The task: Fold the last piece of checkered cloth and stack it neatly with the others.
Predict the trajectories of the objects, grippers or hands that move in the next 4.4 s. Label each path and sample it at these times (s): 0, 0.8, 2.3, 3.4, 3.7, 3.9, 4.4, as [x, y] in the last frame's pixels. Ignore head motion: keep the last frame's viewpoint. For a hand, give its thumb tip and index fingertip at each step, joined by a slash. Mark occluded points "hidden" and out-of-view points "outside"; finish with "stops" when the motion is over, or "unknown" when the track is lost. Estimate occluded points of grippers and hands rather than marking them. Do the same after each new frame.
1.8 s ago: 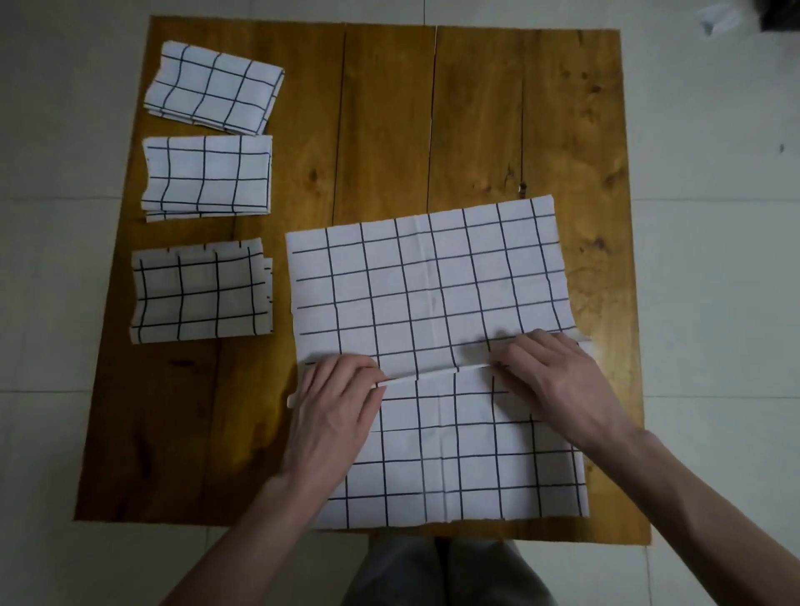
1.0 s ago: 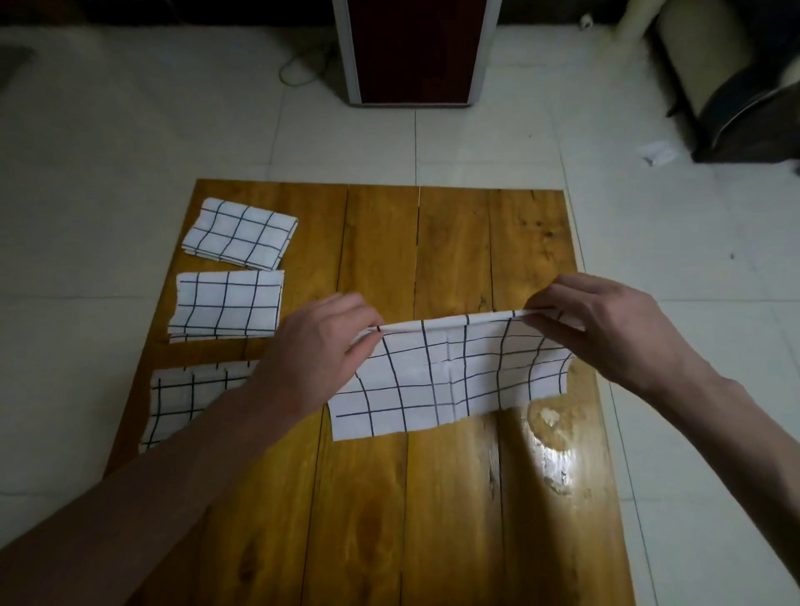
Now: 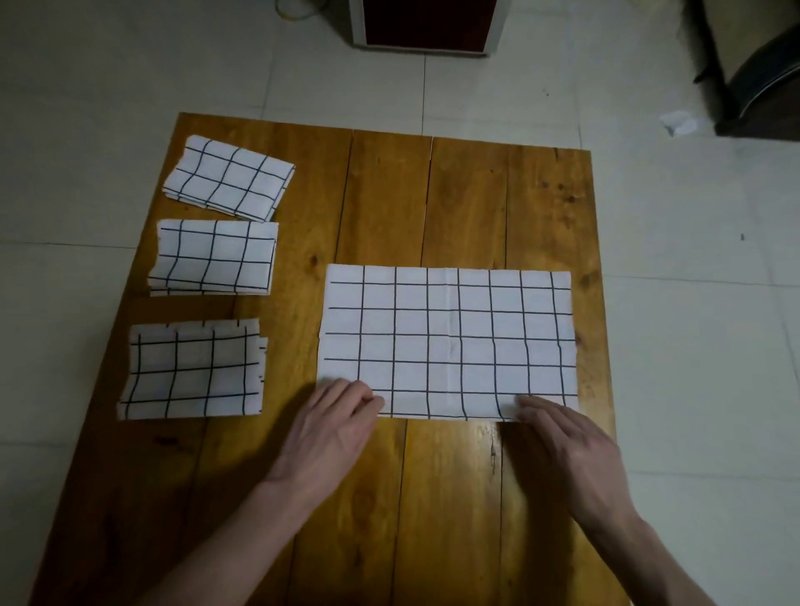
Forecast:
white checkered cloth: [449, 342] [450, 350] [447, 350] [449, 364] [450, 365] [453, 364] [417, 364]
left hand: [364, 436]/[377, 409] [406, 477]/[393, 420] [375, 479]/[363, 422] [458, 434]/[437, 383] [468, 419]/[441, 371] [478, 417]/[447, 371] [373, 425]/[356, 391]
right hand: [532, 433]/[520, 412] [440, 487]/[445, 430] [546, 463]/[575, 424] [559, 422]/[553, 421] [565, 425]/[557, 412] [579, 421]/[553, 425] [458, 413]/[443, 396]

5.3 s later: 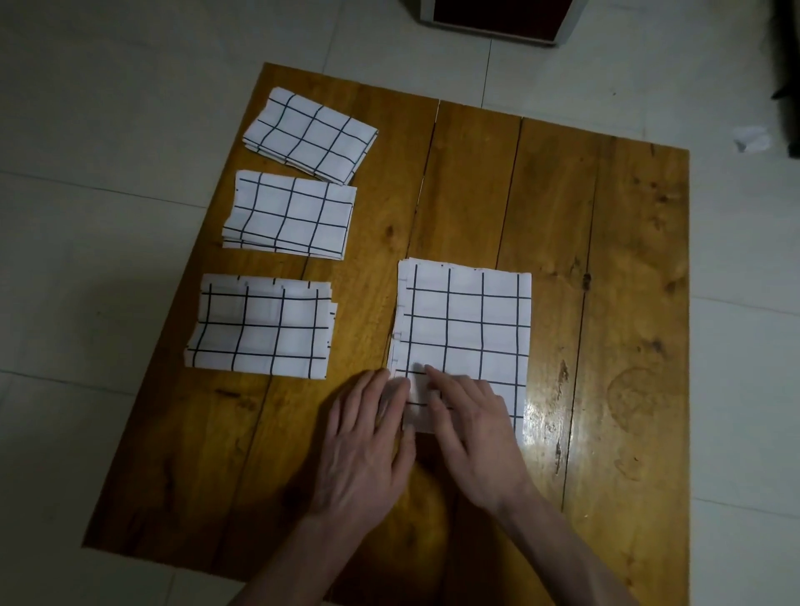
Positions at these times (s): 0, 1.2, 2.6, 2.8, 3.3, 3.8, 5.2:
white checkered cloth: [461, 342] [481, 329] [479, 330] [482, 334] [483, 359] [504, 363] [509, 414]
left hand: [406, 421]/[401, 382] [448, 442]/[433, 383] [456, 452]/[435, 401] [452, 452]/[433, 401] [465, 476]/[456, 424] [478, 470]/[466, 416] [437, 451]/[461, 420]
right hand: [436, 398]/[423, 365] [493, 410]/[512, 367] [540, 428]/[563, 383] [549, 431]/[563, 390] [539, 455]/[556, 412] [511, 472]/[516, 431] [550, 426]/[569, 389]

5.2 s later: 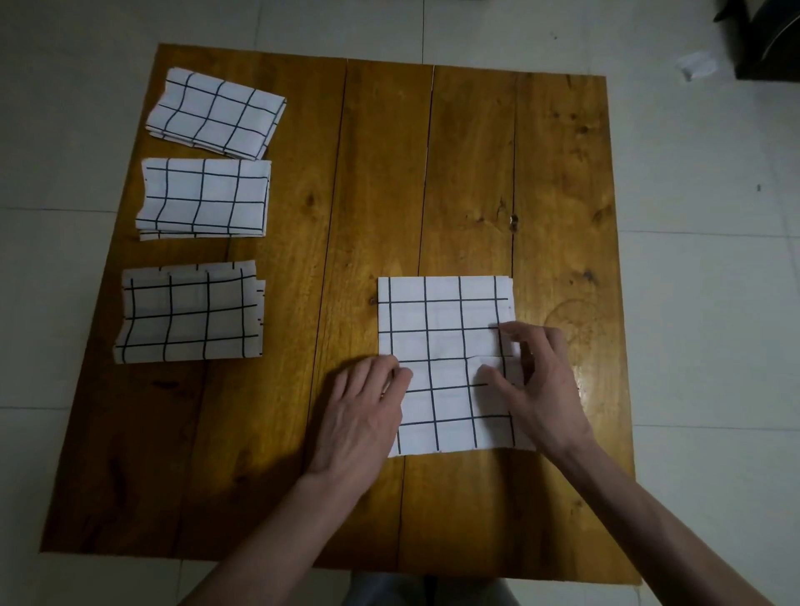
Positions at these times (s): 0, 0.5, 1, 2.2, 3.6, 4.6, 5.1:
white checkered cloth: [450, 364] [453, 365] [448, 358] [452, 326] [455, 332] stops
left hand: [384, 410]/[402, 376] [364, 412]/[398, 369] [381, 415]/[400, 366] [388, 345]/[382, 349] [389, 331]/[381, 335] [412, 426]/[407, 375] [408, 417]/[408, 370]
right hand: [486, 368]/[501, 329] [510, 396]/[482, 356] [504, 366]/[482, 350] [519, 346]/[511, 339] [510, 360]/[527, 338] [412, 430]/[424, 372] [471, 426]/[502, 376]

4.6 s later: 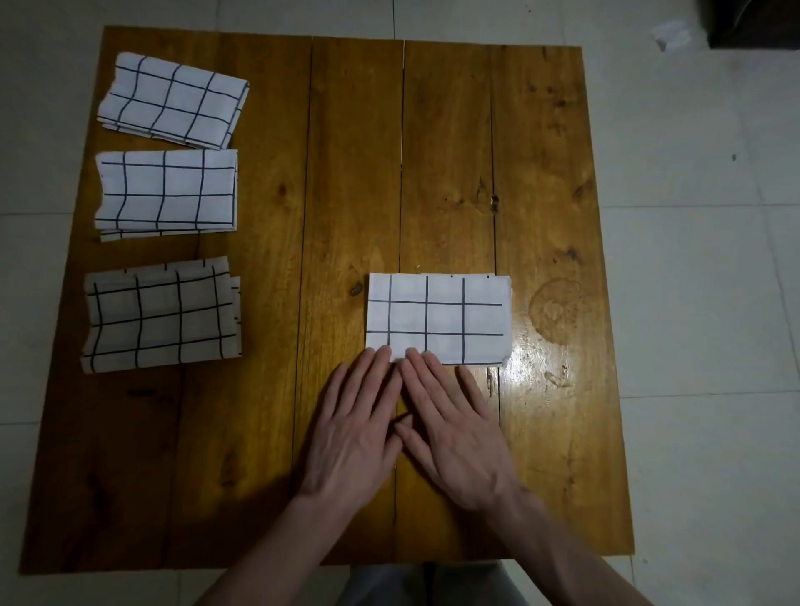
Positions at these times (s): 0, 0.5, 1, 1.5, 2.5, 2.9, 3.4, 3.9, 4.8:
white checkered cloth: [439, 319] [439, 319] [439, 319] [439, 319] [436, 347] [442, 348] [406, 365] hidden hidden
left hand: [402, 416]/[393, 365] [397, 408]/[394, 360] [399, 408]/[395, 360] [393, 405]/[394, 360] [416, 360]/[380, 351] [398, 331]/[403, 343] [295, 367]/[295, 346] unknown
right hand: [401, 420]/[410, 361] [461, 412]/[489, 360] [455, 406]/[479, 352] [468, 403]/[491, 351] [452, 344]/[468, 327] [439, 347]/[436, 326] [442, 283]/[431, 282] unknown

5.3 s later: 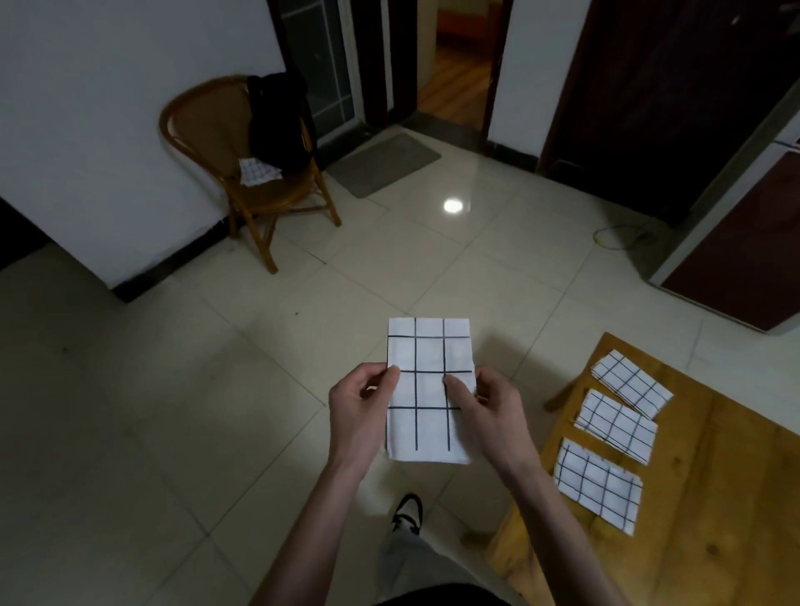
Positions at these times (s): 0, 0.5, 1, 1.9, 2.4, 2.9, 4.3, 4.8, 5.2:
white checkered cloth: [430, 389] [454, 295] [519, 289] [566, 486] [600, 543] [571, 567] [560, 586] stops
left hand: [395, 370]/[399, 374] [427, 268]/[431, 270] [508, 249]/[510, 254] [583, 437]/[593, 441] [616, 497]/[636, 507] [592, 534]/[607, 543] [663, 418]/[688, 425] [653, 292]/[683, 296] [654, 259]/[686, 266]
right hand: [454, 381]/[450, 375] [473, 286]/[473, 281] [543, 283]/[545, 284] [576, 506]/[578, 505] [610, 569]/[619, 575] [582, 592]/[588, 600] [650, 474]/[684, 517] [663, 330]/[709, 372] [654, 276]/[692, 312]

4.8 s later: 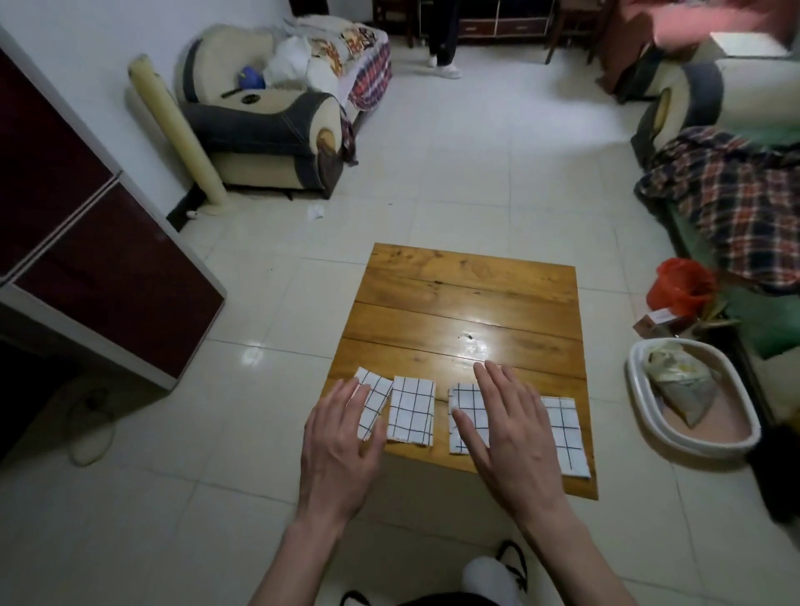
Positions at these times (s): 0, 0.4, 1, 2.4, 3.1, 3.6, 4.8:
folded white checkered cloth: [371, 397] [371, 397] [371, 397] [351, 396] stops
left hand: [379, 419]/[365, 386] [316, 422]/[312, 385] [312, 383]/[310, 356] [341, 403]/[347, 386] [339, 410]/[343, 387] [342, 407]/[347, 384] [398, 424]/[400, 400]
right hand: [459, 409]/[481, 365] [364, 423]/[401, 379] [348, 388]/[377, 357] [349, 410]/[363, 386] [346, 410]/[358, 386] [365, 405]/[375, 383] [413, 425]/[421, 405]

